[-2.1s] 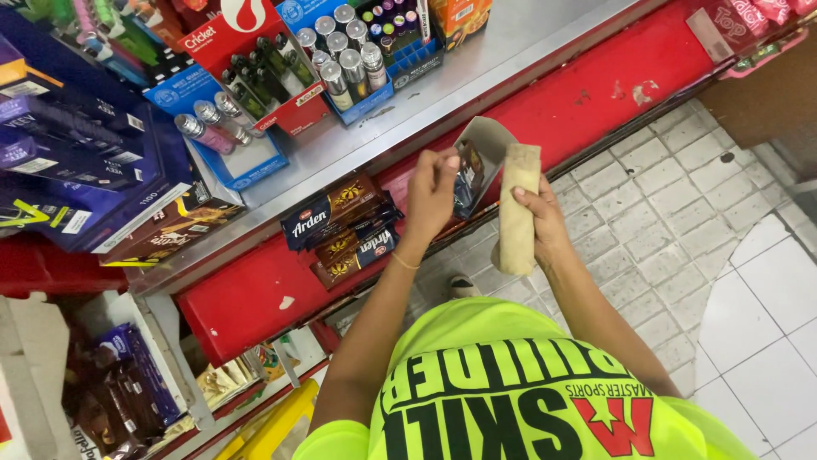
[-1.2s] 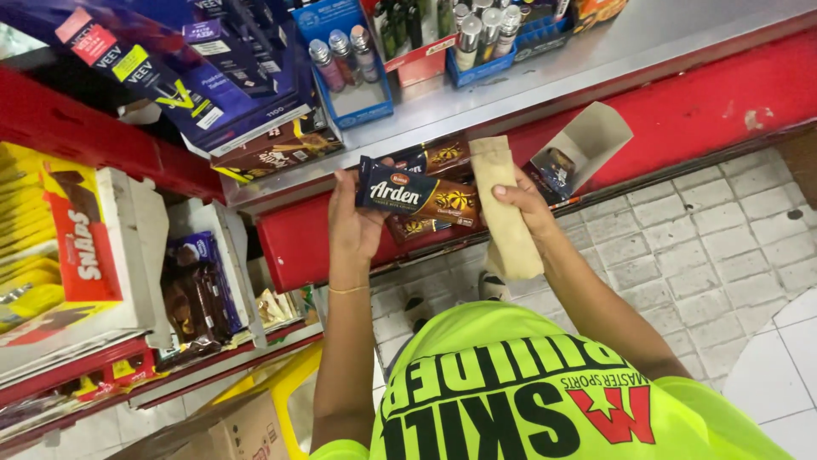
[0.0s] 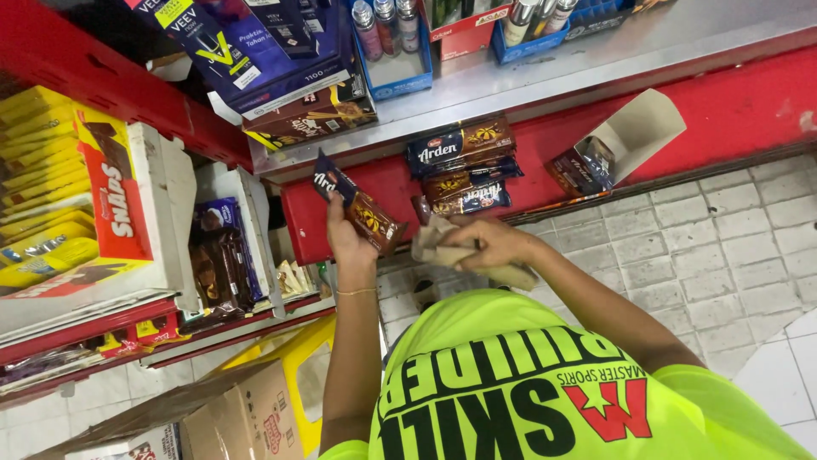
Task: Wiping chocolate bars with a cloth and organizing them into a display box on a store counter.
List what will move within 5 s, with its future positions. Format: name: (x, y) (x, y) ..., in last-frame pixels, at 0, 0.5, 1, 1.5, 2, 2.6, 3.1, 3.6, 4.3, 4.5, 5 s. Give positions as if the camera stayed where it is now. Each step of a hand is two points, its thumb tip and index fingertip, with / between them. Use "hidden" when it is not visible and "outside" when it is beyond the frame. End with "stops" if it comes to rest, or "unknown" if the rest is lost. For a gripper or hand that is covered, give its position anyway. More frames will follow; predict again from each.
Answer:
beige cloth: (466, 253) (459, 224) (522, 218) (535, 178) (524, 189) (707, 200) (645, 215) (652, 180) (495, 206) (444, 226) (434, 216)
Arden chocolate bar: (359, 204) (408, 201) (442, 184) (457, 148) (457, 139) (479, 144) stops
Arden chocolate bar: (591, 162) (591, 162) (591, 162) (591, 162) (591, 162) (594, 161) (601, 152) (569, 162) (411, 175) (380, 190) (423, 203)
left hand: (334, 195)/(340, 192) (407, 205)/(406, 205) (431, 189)/(423, 186) (423, 166)/(411, 165) (435, 155)/(403, 141) (596, 185)/(566, 196) (608, 163)/(592, 168) (560, 179)/(550, 184) (347, 177)/(355, 188) (359, 181)/(366, 180) (395, 183)/(402, 176)
right hand: (455, 273)/(441, 254) (452, 242)/(447, 219) (521, 206)/(519, 185) (528, 163)/(534, 146) (502, 184)/(511, 158) (688, 198)/(690, 172) (614, 207)/(626, 186) (599, 194)/(616, 172) (488, 195)/(492, 166) (440, 239)/(433, 216) (433, 233)/(424, 211)

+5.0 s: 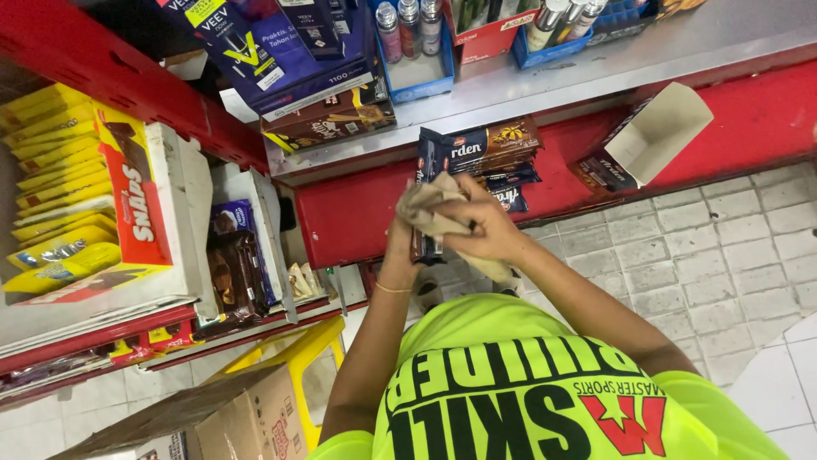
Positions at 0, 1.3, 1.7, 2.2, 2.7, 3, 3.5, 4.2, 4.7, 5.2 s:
beige cloth: (444, 220) (481, 224) (440, 233) (417, 214) (426, 210) (405, 218) stops
open cardboard Arden display box: (645, 141) (645, 141) (645, 141) (645, 141) (645, 141) (645, 141) (645, 141) (638, 164) (617, 174) (620, 171)
Arden chocolate bar: (428, 204) (431, 232) (434, 264) (371, 277) (396, 236) (478, 230) (687, 140) (692, 122) (665, 138) (651, 136)
left hand: (401, 184)/(408, 177) (421, 207)/(418, 191) (397, 215)/(427, 211) (348, 260)/(348, 240) (381, 231)/(370, 211) (471, 220)/(469, 204) (678, 143)/(685, 111) (606, 168)/(625, 138) (580, 192)/(599, 161) (596, 185)/(596, 164)
right hand: (439, 236)/(431, 213) (472, 243)/(473, 216) (445, 257)/(435, 236) (403, 228)/(399, 205) (425, 202)/(422, 185) (485, 211)/(494, 207) (685, 156)/(712, 131) (698, 130)/(715, 120) (670, 144)/(691, 138) (668, 143)/(692, 130)

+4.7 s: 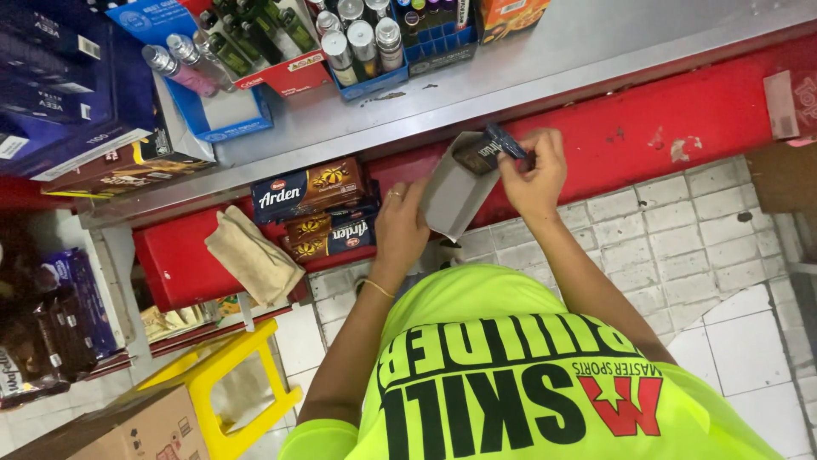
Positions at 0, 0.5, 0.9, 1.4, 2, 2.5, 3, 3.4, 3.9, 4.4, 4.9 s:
Arden chocolate bar: (308, 188) (308, 188) (308, 188) (278, 182) (264, 178) (444, 159) (503, 157) (498, 148) (482, 158) (467, 161) (444, 154)
Arden chocolate bar: (492, 149) (490, 144) (489, 139) (488, 140) (475, 144) (487, 141) (506, 130) (511, 128) (507, 134) (493, 133) (474, 127)
left hand: (416, 210)/(429, 177) (426, 203)/(422, 181) (279, 199)/(247, 194) (276, 192)/(248, 191) (267, 175)/(237, 157) (442, 161)/(445, 146) (495, 161)/(507, 149) (486, 148)/(486, 120) (270, 204)/(265, 204) (282, 206)/(273, 207) (267, 185)/(267, 184)
right hand: (503, 154)/(519, 148) (510, 150)/(528, 137) (509, 137)/(527, 119) (510, 138)/(522, 124) (510, 142)/(520, 130) (519, 142)/(521, 136) (527, 149)/(518, 140) (508, 153)/(522, 141) (507, 155)/(523, 144) (500, 160)/(510, 146) (471, 148)/(487, 136)

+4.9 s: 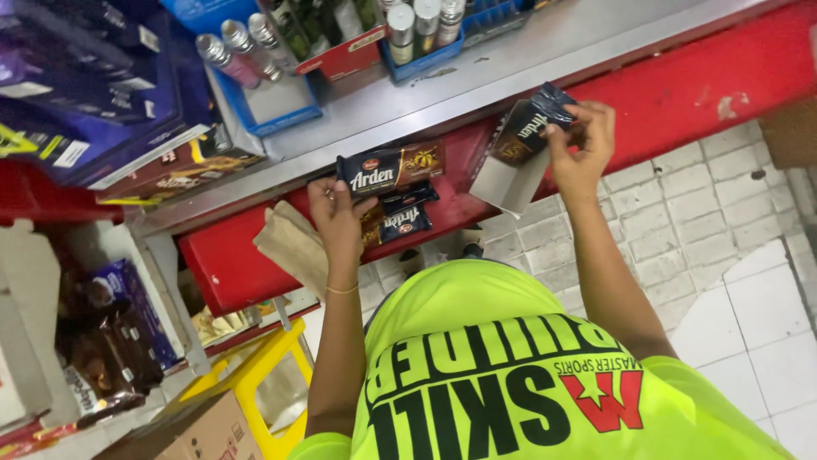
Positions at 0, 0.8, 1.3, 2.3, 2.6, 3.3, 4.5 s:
Arden chocolate bar: (527, 130) (529, 115) (523, 124) (546, 113) hidden hidden hidden
Arden chocolate bar: (391, 169) (503, 131) (517, 139) (537, 133) (515, 146) (518, 145) (512, 132)
Arden chocolate bar: hidden (358, 186) (358, 186) (358, 186) (358, 186) (364, 181) (477, 156)
left hand: (334, 183)/(333, 183) (433, 111)/(435, 109) (461, 122)/(467, 118) (539, 136)/(530, 123) (406, 163)/(408, 162) (318, 202)/(315, 211) (447, 150)/(435, 135)
right hand: (550, 122)/(568, 107) (543, 125)/(554, 104) (542, 128)/(554, 115) (536, 142)/(555, 123) (536, 142)/(552, 132) (539, 134)/(555, 124) (523, 140)/(540, 124)

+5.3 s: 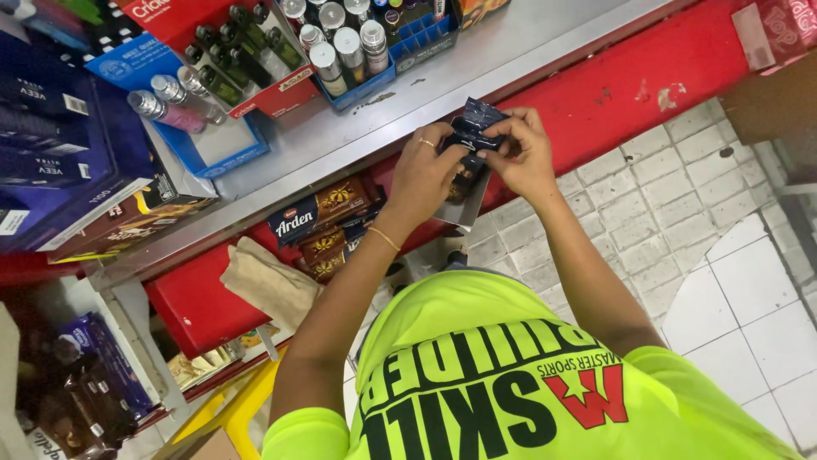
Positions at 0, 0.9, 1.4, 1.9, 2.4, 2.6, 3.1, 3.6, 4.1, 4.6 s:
Arden chocolate bar: (467, 156) (470, 156) (468, 174) (459, 209) (458, 206) (463, 197) (481, 147) (466, 150) (465, 155) (461, 159)
left hand: (465, 159)/(464, 152) (470, 154)/(470, 142) (463, 186)/(467, 173) (458, 221)/(454, 217) (459, 222)/(450, 212) (462, 213)/(458, 205) (484, 158)/(474, 144) (480, 160)/(455, 127) (474, 164)/(446, 128) (457, 169)/(442, 137)
right hand: (481, 151)/(489, 132) (493, 146)/(493, 131) (497, 160)/(499, 140) (478, 210)/(474, 204) (472, 206)/(473, 176) (474, 194)/(472, 172) (501, 131)/(504, 105) (498, 147)/(500, 123) (496, 150)/(503, 132) (464, 174)/(466, 134)

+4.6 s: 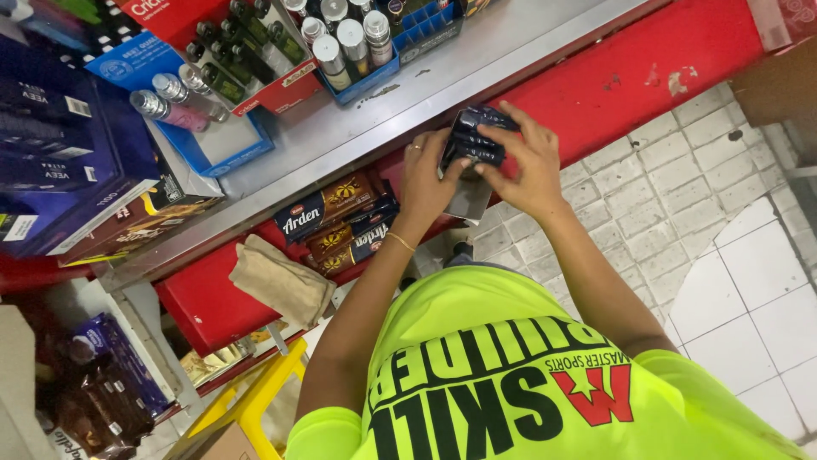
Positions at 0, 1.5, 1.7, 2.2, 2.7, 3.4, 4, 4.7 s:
Arden chocolate bar: (471, 153) (472, 147) (467, 146) (473, 138) (485, 136) (488, 139) (474, 153) (474, 153)
left hand: (467, 163)/(451, 130) (469, 153)/(466, 95) (465, 151)/(455, 98) (477, 162)/(441, 97) (498, 162)/(465, 99) (499, 166)/(473, 94) (423, 158)/(422, 135) (296, 227)/(272, 222)
right hand: (475, 169)/(478, 127) (481, 168)/(495, 105) (473, 159)/(490, 100) (477, 157)/(493, 99) (517, 137)/(511, 96) (516, 138)/(517, 95) (547, 131)/(548, 109) (380, 216)/(379, 190)

